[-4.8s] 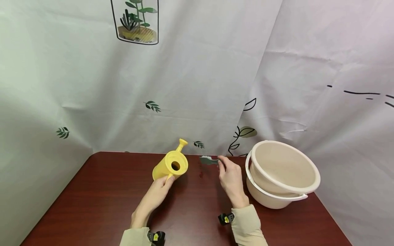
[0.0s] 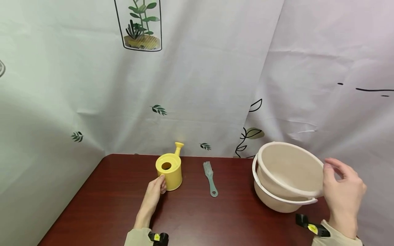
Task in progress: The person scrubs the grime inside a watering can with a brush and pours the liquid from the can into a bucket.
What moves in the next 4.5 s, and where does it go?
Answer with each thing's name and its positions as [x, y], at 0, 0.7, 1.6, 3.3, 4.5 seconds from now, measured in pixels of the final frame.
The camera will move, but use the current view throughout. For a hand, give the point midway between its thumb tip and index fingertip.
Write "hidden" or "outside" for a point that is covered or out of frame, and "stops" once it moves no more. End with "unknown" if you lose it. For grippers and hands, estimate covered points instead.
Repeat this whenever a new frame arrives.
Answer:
yellow watering can: [169, 172] [171, 169] [181, 166] [228, 150] [263, 144]
left hand: [159, 183] [160, 181] [170, 178] [220, 165] [258, 160]
right hand: [331, 162] [332, 169] [328, 176] unknown

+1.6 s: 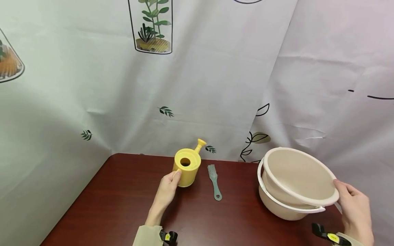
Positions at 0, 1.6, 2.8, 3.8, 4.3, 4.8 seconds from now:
yellow watering can: [187, 167] [235, 153] [270, 148] [277, 147] [278, 147] [281, 147]
left hand: [176, 179] [226, 168] [264, 164] [274, 165] [275, 165] [279, 167]

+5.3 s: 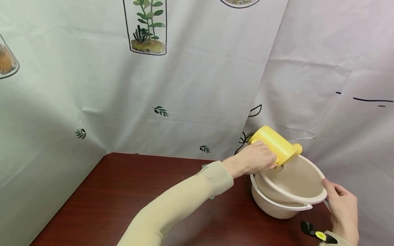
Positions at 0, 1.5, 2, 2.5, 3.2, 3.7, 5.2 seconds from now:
yellow watering can: [275, 145] [280, 143] [285, 143] [290, 145] [294, 149] [299, 148] [312, 148]
left hand: [272, 165] [276, 162] [278, 162] [282, 160] [286, 164] [286, 162] [287, 159]

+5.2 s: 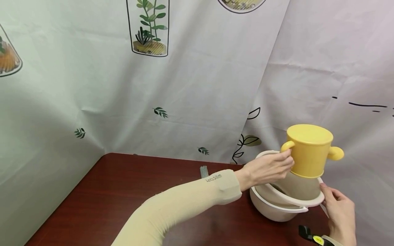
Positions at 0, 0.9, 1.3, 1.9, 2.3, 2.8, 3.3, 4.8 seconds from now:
yellow watering can: [309, 150] [308, 149] [305, 148] [294, 148] [287, 150] [271, 148] [250, 145] [186, 172]
left hand: [285, 160] [283, 159] [281, 157] [276, 161] [273, 166] [261, 169] [251, 168] [178, 182]

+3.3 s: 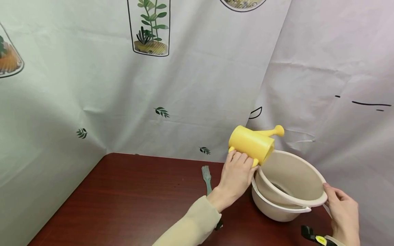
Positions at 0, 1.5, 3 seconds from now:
yellow watering can: [252, 145] [188, 172] [136, 179]
left hand: [253, 168] [180, 182] [124, 187]

